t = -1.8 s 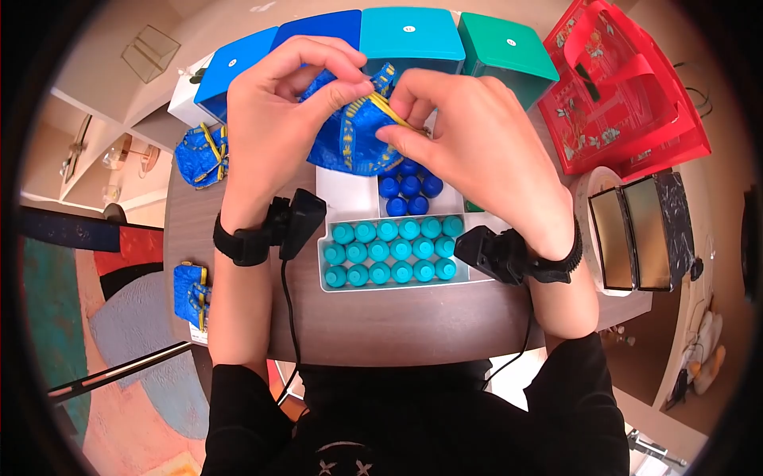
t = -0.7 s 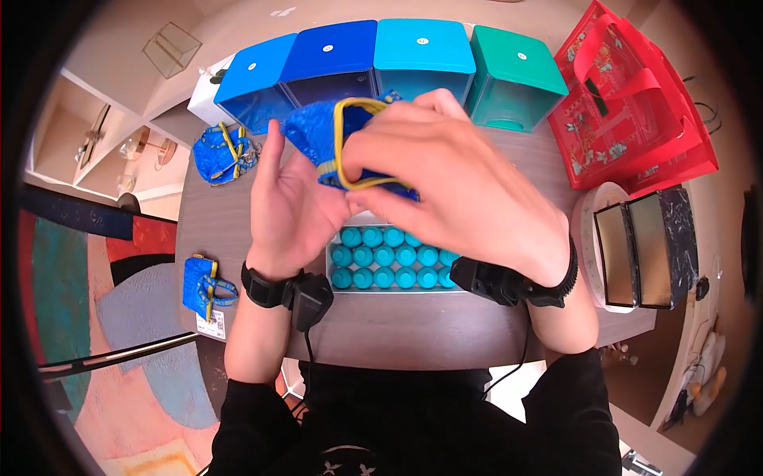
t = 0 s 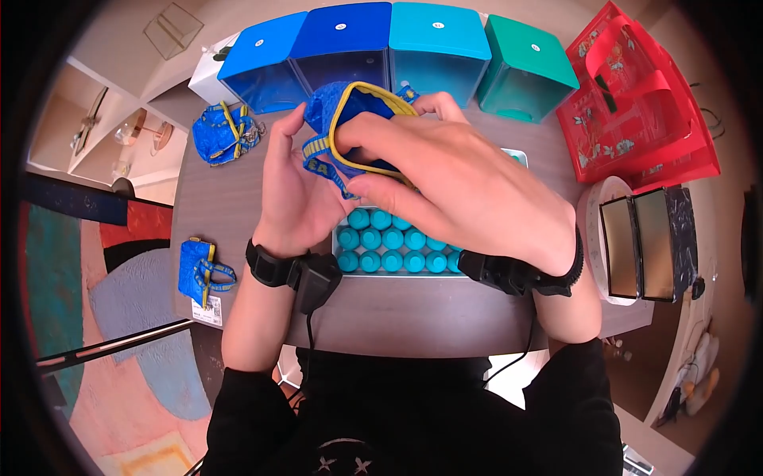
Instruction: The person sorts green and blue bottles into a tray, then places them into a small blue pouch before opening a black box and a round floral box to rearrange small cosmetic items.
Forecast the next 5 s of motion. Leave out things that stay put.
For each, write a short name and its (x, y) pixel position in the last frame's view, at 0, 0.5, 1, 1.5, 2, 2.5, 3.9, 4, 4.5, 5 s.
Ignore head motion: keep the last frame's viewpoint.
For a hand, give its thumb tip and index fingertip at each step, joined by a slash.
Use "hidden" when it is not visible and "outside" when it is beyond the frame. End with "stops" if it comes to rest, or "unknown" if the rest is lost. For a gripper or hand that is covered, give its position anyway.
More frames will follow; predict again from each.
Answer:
small blue pouch with yellow zipper: (348, 129) (356, 127) (352, 126) (350, 126) (353, 125) (374, 138) (404, 178) (403, 177) (394, 178) (393, 163)
three small teal bottles: (457, 252) (457, 252) (455, 244) (454, 243) (453, 243) (499, 189) (408, 217) (403, 216) (399, 212) (393, 189)
left hand: (289, 108)/(364, 104) (292, 107)/(366, 98) (283, 114)/(363, 98) (288, 110)/(361, 99) (289, 110)/(362, 99) (312, 111)/(387, 110) (355, 131)/(423, 151) (353, 131)/(425, 151) (362, 152)/(416, 162) (351, 136)/(412, 147)
right hand: (369, 190)/(356, 160) (473, 221)/(468, 198) (467, 270)/(460, 251) (471, 275)/(462, 255) (475, 277)/(474, 255) (514, 246)/(523, 207) (424, 280)/(410, 253) (421, 272)/(408, 245) (416, 238)/(402, 213) (434, 219)/(420, 198)

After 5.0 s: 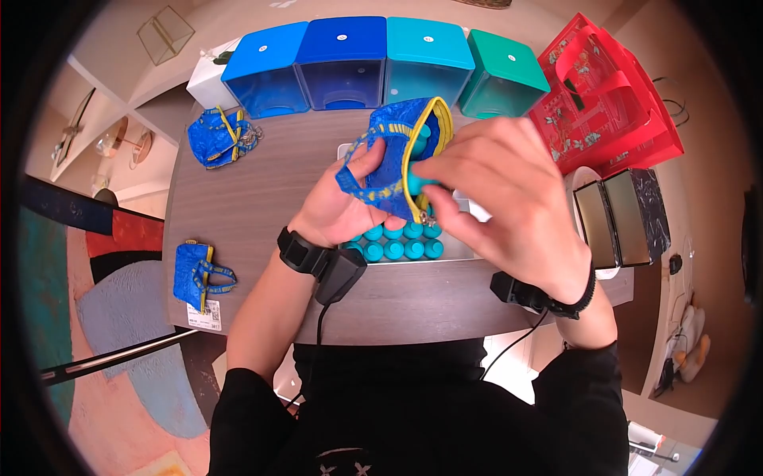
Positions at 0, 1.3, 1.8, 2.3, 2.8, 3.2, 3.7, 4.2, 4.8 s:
small blue pouch with yellow zipper: (401, 155) (406, 168) (394, 157) (398, 158) (385, 164) (374, 159) (379, 169) (382, 174) (385, 173)
three small teal bottles: (417, 167) hidden (415, 144) (396, 150) (379, 155) (367, 160) (375, 170) (397, 180) (407, 180)
left hand: (364, 132)/(415, 142) (391, 163)/(423, 139) (362, 128)/(411, 126) (366, 121)/(416, 127) (353, 124)/(415, 134) (338, 123)/(393, 129) (343, 114)/(404, 124) (358, 134)/(392, 141) (357, 132)/(403, 134)
right hand: (447, 193)/(439, 174) (442, 188)/(430, 162) (424, 164)/(417, 135) (436, 162)/(423, 126) (410, 158)/(403, 145) (432, 154)/(431, 136) (423, 164)/(418, 136) (423, 189)/(422, 168) (425, 200)/(422, 170)

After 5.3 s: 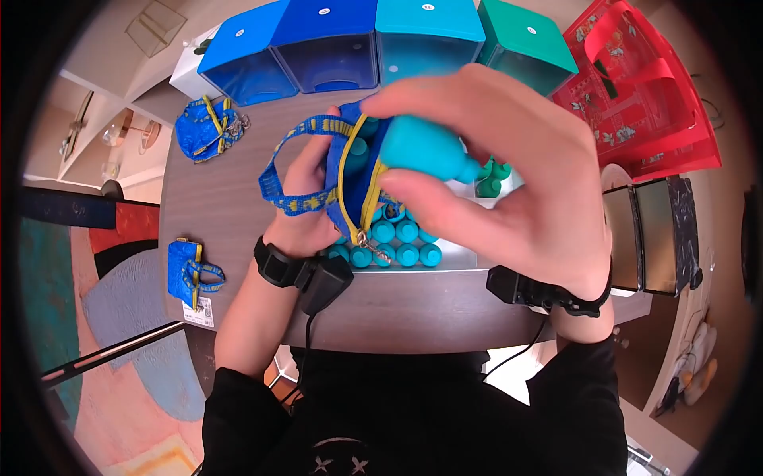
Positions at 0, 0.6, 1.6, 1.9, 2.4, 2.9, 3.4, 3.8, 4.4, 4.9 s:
small blue pouch with yellow zipper: (355, 170) (365, 164) (362, 179) (350, 167) (359, 159) (356, 156) (354, 154) (355, 154) (356, 154) (367, 168)
three small teal bottles: (399, 146) (379, 177) (366, 194) (342, 168) (348, 161) (344, 158) (343, 156) (344, 156) (345, 157) (360, 167)
small green bottle: hidden hidden hidden hidden (493, 192) (488, 186) (479, 165) (465, 178) (455, 190) (452, 210)
small dark blue bottle: hidden hidden hidden hidden (444, 168) (444, 168) (444, 168) (444, 168) (442, 170) (431, 156)
left hand: (315, 120)/(376, 112) (323, 131)/(366, 112) (338, 123)/(388, 126) (321, 119)/(377, 103) (312, 106)/(386, 119) (309, 106)/(382, 117) (308, 105)/(379, 117) (309, 105)/(380, 117) (313, 105)/(383, 116) (323, 118)/(380, 116)
right hand: (411, 182)/(406, 111) (401, 199)/(385, 165) (410, 189)/(401, 168) (405, 223)/(388, 200) (506, 130)/(491, 110) (503, 186)/(501, 171) (494, 173)/(497, 159) (476, 178)/(476, 163) (458, 173)/(446, 151) (459, 168)/(454, 138)

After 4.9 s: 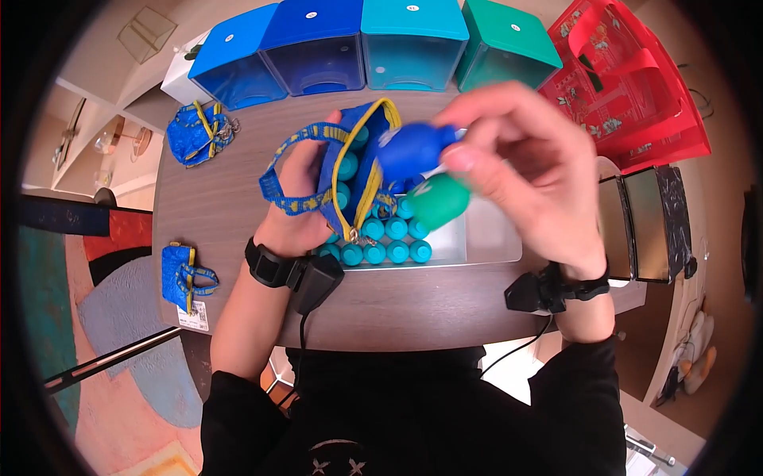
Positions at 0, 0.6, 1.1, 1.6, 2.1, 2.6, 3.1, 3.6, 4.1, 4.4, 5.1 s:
small blue pouch with yellow zipper: (355, 167) (370, 177) (370, 168) (372, 183) (368, 180) (370, 189) (361, 183) (361, 184) (369, 188) (376, 192) (371, 169)
small green bottle: (438, 201) (420, 229) (421, 235) (425, 255) (422, 237) (397, 164) (401, 170) (434, 163) (397, 170) (406, 169) (392, 145)
small dark blue bottle: (414, 149) (380, 186) (394, 180) (389, 211) (372, 200) (375, 204) (369, 197) (367, 199) (376, 206) (390, 211) (385, 191)
left hand: (310, 118)/(367, 115) (328, 154)/(369, 132) (338, 134)/(381, 115) (349, 126)/(400, 136) (327, 133)/(380, 131) (337, 143)/(368, 133) (330, 141)/(367, 130) (353, 171)/(356, 138) (323, 141)/(369, 126) (347, 172)/(379, 138) (348, 157)/(379, 132)
right hand: (442, 160)/(436, 131) (406, 192)/(402, 158) (401, 207)/(393, 149) (399, 239)/(390, 190) (416, 207)/(412, 164) (421, 183)/(424, 157) (440, 190)/(403, 140) (420, 188)/(420, 136) (412, 189)/(419, 156) (419, 178)/(424, 152) (413, 182)/(416, 157)

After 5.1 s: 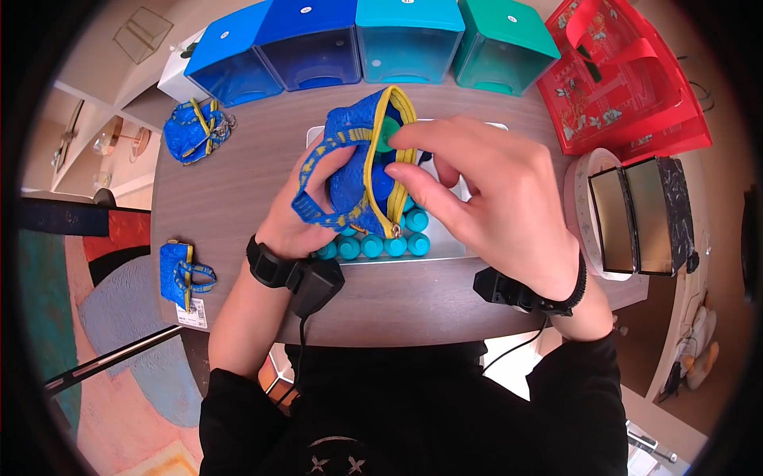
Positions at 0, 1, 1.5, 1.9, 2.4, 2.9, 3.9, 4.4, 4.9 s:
small blue pouch with yellow zipper: (367, 161) (366, 167) (369, 189) (368, 188) (358, 159) (354, 146) (379, 154) (379, 159) (375, 135)
small green bottle: (386, 134) (377, 142) (386, 168) (372, 169) (367, 137) (361, 117) (409, 128) (410, 134) (402, 102)
small dark blue bottle: (381, 182) (378, 190) (377, 221) (367, 213) (362, 176) (362, 155) (408, 163) (403, 147) (398, 133)
left hand: (343, 148)/(375, 123) (326, 129)/(380, 115) (337, 122)/(394, 127) (330, 115)/(401, 128) (303, 116)/(372, 107) (296, 107)/(375, 97) (395, 219)/(338, 71) (392, 230)/(339, 65) (377, 178)/(321, 69)
right hand: (408, 171)/(411, 145) (405, 174)/(408, 128) (393, 194)/(398, 144) (392, 192)/(386, 149) (411, 199)/(412, 185) (402, 230)/(416, 214) (451, 211)/(453, 202) (444, 200)/(451, 193) (418, 219)/(427, 215)

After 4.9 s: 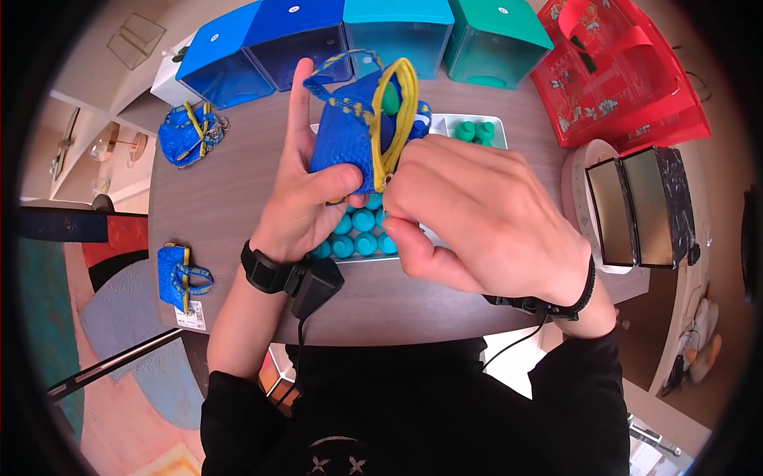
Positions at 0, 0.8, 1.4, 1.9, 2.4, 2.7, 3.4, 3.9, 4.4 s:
small blue pouch with yellow zipper: (361, 131) (364, 125) (382, 150) (394, 166) (399, 167) (401, 187) (156, 252) (179, 241) (186, 226)
small green bottle: (390, 98) (385, 92) (427, 134) hidden hidden hidden hidden hidden hidden
left hand: (365, 174)/(309, 68) (363, 165)/(335, 72) (391, 232)/(354, 68) (396, 252)/(369, 74) (385, 251)/(376, 85) (366, 204)/(395, 94) (165, 258)/(145, 210) (188, 250)/(166, 210) (182, 197)/(183, 162)
right hand: (408, 215)/(415, 210) (395, 206)/(417, 187) (398, 224)/(421, 210) (476, 90)/(501, 101) (460, 100)/(489, 102) (433, 139)/(462, 110) (436, 178)/(443, 124) (521, 136)/(529, 99) (532, 132)/(538, 114)

